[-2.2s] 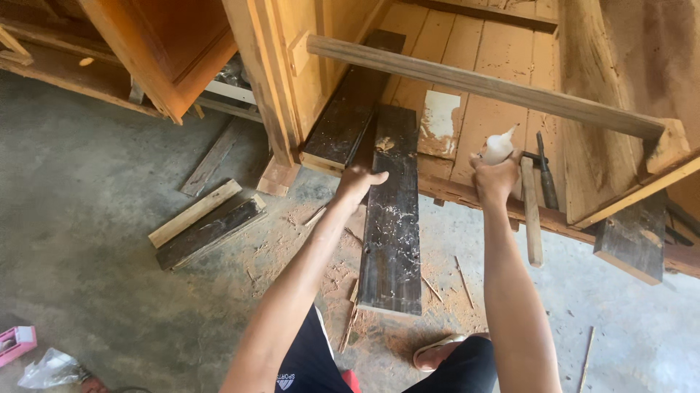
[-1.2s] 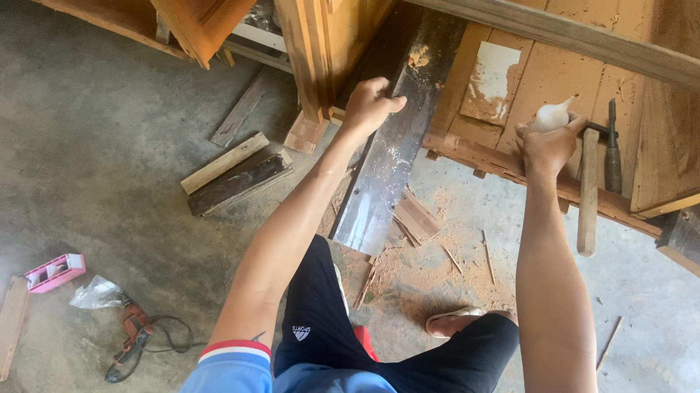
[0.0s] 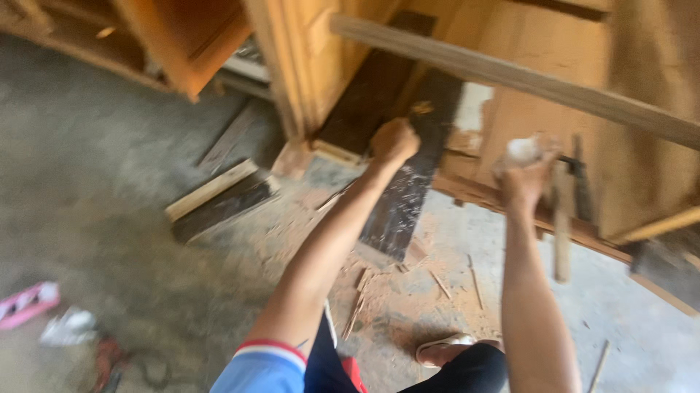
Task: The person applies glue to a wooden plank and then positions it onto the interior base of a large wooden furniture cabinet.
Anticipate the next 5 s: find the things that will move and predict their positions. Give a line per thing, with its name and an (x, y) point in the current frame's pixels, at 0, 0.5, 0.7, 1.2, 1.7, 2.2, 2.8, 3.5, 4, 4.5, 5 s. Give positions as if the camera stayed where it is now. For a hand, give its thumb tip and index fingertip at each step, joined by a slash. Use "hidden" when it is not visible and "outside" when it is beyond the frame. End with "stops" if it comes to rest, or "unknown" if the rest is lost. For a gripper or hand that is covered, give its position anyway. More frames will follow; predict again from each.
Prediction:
left hand: (411, 136)/(406, 134) (452, 136)/(454, 129) (469, 142)/(470, 141) (470, 139)/(471, 139) (413, 205)/(409, 208) (417, 209)/(420, 208) (425, 228)/(413, 211) (407, 230)/(406, 221) (404, 226)/(403, 218) (405, 223)/(401, 218) (415, 219)/(409, 215)
right hand: (496, 155)/(538, 136) (504, 170)/(552, 135) (505, 163)/(554, 134) (503, 153)/(549, 131) (517, 151)/(551, 132) (517, 148)/(549, 131) (517, 150)/(551, 131) (503, 154)/(542, 130) (507, 148)/(547, 128) (505, 152)/(547, 132) (503, 149)/(543, 135)

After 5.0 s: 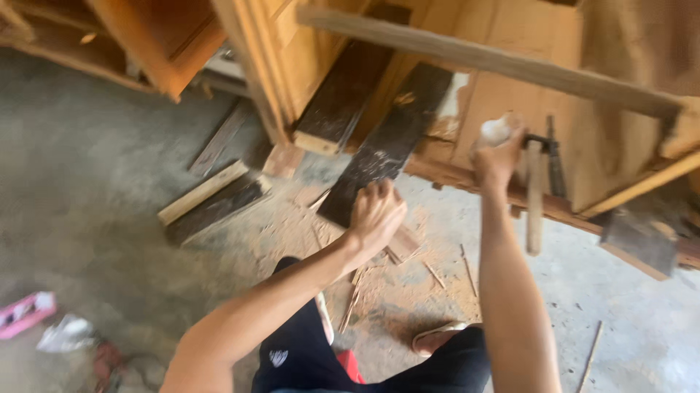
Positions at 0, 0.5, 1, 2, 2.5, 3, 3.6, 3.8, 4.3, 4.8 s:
left hand: (392, 203)/(387, 200) (368, 175)/(370, 180) (372, 177)/(365, 182) (382, 217)/(379, 200) (372, 227)/(377, 203) (372, 217)/(373, 204) (373, 218)/(384, 189) (390, 230)/(379, 191) (365, 230)/(361, 187) (379, 227)/(385, 186)
right hand: (476, 131)/(513, 115) (482, 134)/(519, 113) (485, 145)/(512, 132) (388, 219)/(380, 198) (387, 220)/(379, 197) (389, 224)/(379, 197) stops

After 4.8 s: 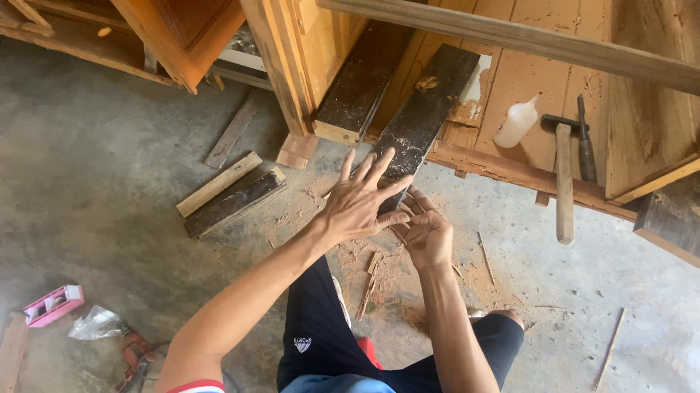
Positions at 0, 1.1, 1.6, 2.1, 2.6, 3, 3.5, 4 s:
white plastic glue bottle: (517, 123) (517, 123) (517, 123) (539, 116) (467, 201) (466, 198) (465, 195) (463, 194)
left hand: (408, 218)/(412, 176) (396, 203)/(401, 165) (350, 193)/(346, 160) (352, 196)/(365, 191) (307, 167)/(287, 164) (333, 29)/(247, 2) (317, 34)/(256, 10) (317, 35)/(251, 10)
right hand: (415, 219)/(408, 187) (530, 160)/(571, 123) (536, 161)/(576, 130) (500, 123)/(548, 107) (464, 208)/(465, 193) (458, 197)/(471, 193) (455, 191)/(469, 188) (450, 188)/(465, 187)

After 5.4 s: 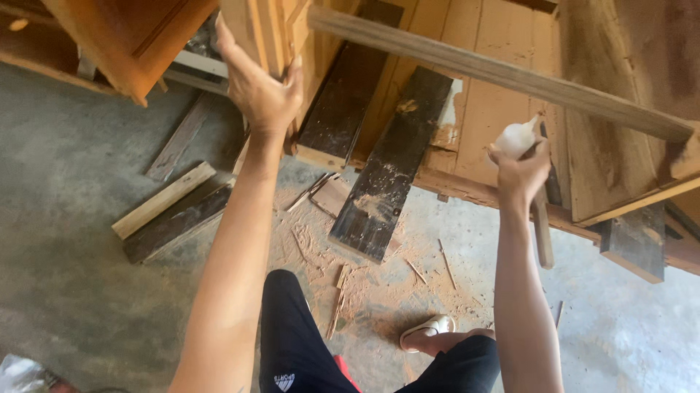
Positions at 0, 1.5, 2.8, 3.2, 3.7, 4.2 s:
left hand: (296, 59)/(219, 21) (294, 51)/(219, 30) (298, 53)/(224, 26) (297, 58)/(219, 36) (279, 82)/(215, 67) (289, 71)/(251, 56)
right hand: (487, 149)/(520, 137) (443, 130)/(449, 132) (461, 103)/(466, 119) (556, 69)/(545, 69) (542, 92)/(557, 87) (548, 89)/(559, 86)

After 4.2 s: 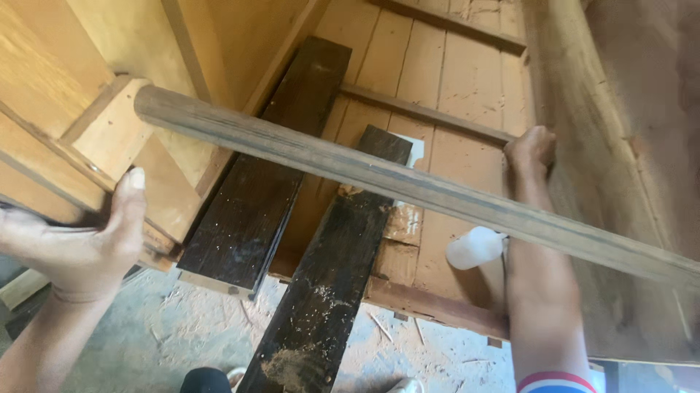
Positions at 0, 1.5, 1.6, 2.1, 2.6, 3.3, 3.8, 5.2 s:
left hand: (133, 170)/(31, 163) (149, 328)/(42, 274) (238, 351)/(214, 301) (280, 341)/(289, 322) (284, 306)/(277, 309) (283, 336)/(271, 334) (284, 339)/(280, 329) (412, 193)/(412, 192)
right hand: (518, 147)/(530, 143) (297, 323)/(301, 320) (286, 339)/(287, 333) (281, 335)/(280, 330) (360, 378)/(353, 371) outside outside (491, 273)/(497, 254)

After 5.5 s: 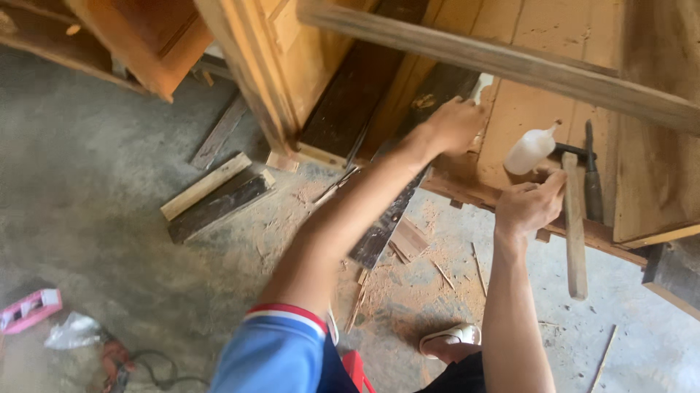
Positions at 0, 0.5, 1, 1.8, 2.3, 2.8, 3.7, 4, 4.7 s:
white plastic glue bottle: (530, 151) (530, 151) (530, 151) (530, 151) (530, 151) (530, 151) (530, 151) (542, 147) (443, 198)
left hand: (470, 137)/(471, 130) (352, 187)/(346, 193) (345, 203)/(355, 198) (327, 202)/(357, 185) (320, 196)/(360, 186) (315, 195)/(362, 185) (309, 197)/(323, 170) (336, 241)/(341, 218) (345, 247)/(340, 220)
right hand: (537, 187)/(540, 171) (536, 193)/(563, 159) (534, 196)/(540, 172) (534, 195)/(539, 173) (533, 192)/(541, 174) (535, 193)/(540, 175) (539, 191)/(567, 161) (518, 154)/(577, 146) (435, 197)/(443, 178)

